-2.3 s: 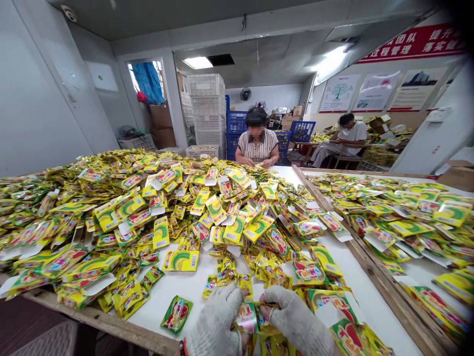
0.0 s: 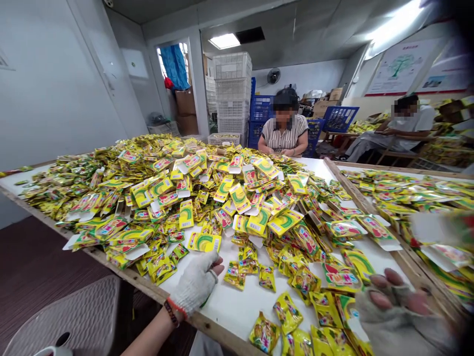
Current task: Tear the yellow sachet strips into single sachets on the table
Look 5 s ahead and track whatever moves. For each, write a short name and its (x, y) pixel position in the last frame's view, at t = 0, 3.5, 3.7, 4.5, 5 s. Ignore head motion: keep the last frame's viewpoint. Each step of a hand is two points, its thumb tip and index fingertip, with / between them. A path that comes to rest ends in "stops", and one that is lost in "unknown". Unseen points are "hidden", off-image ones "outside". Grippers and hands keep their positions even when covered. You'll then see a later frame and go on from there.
yellow-green watermelon carton: (204, 242) (243, 297) (248, 297) (253, 298) (255, 302)
left hand: (225, 267)/(225, 268) (236, 309)/(244, 279) (243, 309)/(247, 280) (247, 315)/(250, 288) (239, 319)/(252, 282)

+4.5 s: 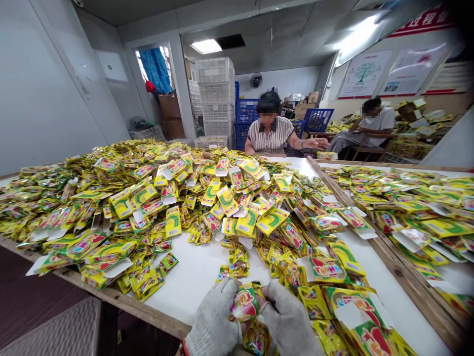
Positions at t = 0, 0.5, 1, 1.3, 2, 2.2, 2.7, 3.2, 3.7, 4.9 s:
yellow-green watermelon carton: (245, 303) (247, 307) (246, 310) (244, 316) hidden hidden hidden hidden hidden hidden
small bunch of yellow and green sachets: hidden hidden hidden hidden hidden hidden (240, 289) (260, 284) (267, 283) (264, 277)
left hand: (240, 322)/(241, 292) (231, 327)/(244, 286) (241, 331)/(247, 291) (250, 319)/(241, 306) (205, 278)/(203, 259) (228, 289)/(232, 272) (240, 298)/(237, 287) (250, 274)/(249, 285) (257, 293)/(257, 287) (239, 265)/(243, 272)
right hand: (263, 296)/(259, 301) (255, 305)/(248, 312) (249, 307)/(242, 315) unknown

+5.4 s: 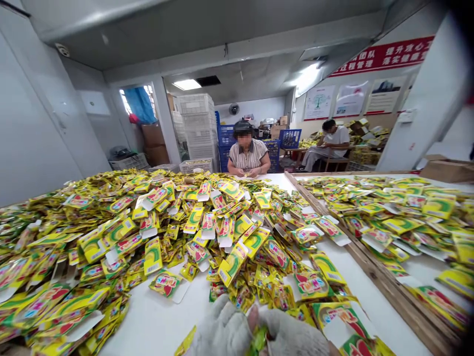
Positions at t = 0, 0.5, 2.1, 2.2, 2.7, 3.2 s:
small bunch of yellow and green sachets: (258, 340) (257, 315) hidden hidden hidden hidden
yellow-green watermelon carton: (238, 306) (236, 328) (245, 333) (243, 338) (249, 354) hidden
left hand: (242, 333)/(256, 322) (240, 346)/(227, 304) outside/(234, 315) outside/(236, 316) outside (200, 294)/(198, 308)
right hand: (260, 351)/(255, 335) (255, 311)/(258, 297) (257, 333)/(252, 318) (249, 341)/(242, 336) (258, 351)/(254, 346) (339, 267)/(330, 276)

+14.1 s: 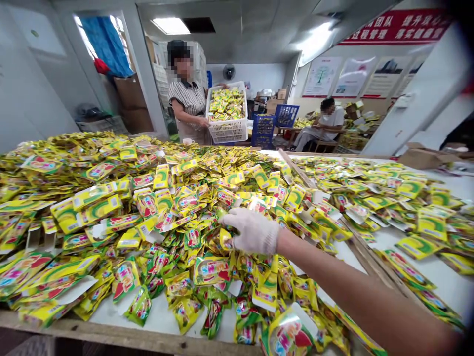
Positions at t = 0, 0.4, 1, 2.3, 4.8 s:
yellow-green watermelon carton: (213, 271) (212, 303) hidden (257, 334) (250, 321)
right hand: (231, 243)/(221, 222) (295, 352)/(267, 301) (258, 263)/(255, 240) (291, 283)/(282, 284) (278, 302)/(281, 291)

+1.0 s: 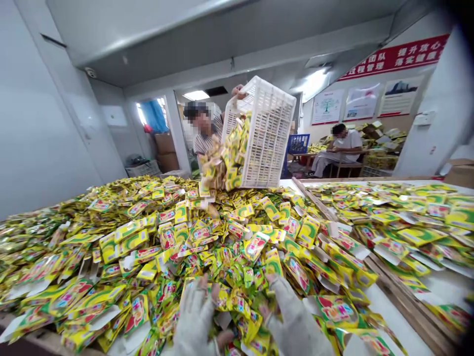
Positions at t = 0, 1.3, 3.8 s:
left hand: (224, 324)/(219, 285) (244, 308)/(243, 312) outside/(250, 346)
right hand: (267, 307)/(263, 279) (306, 337)/(296, 337) outside/(296, 347)

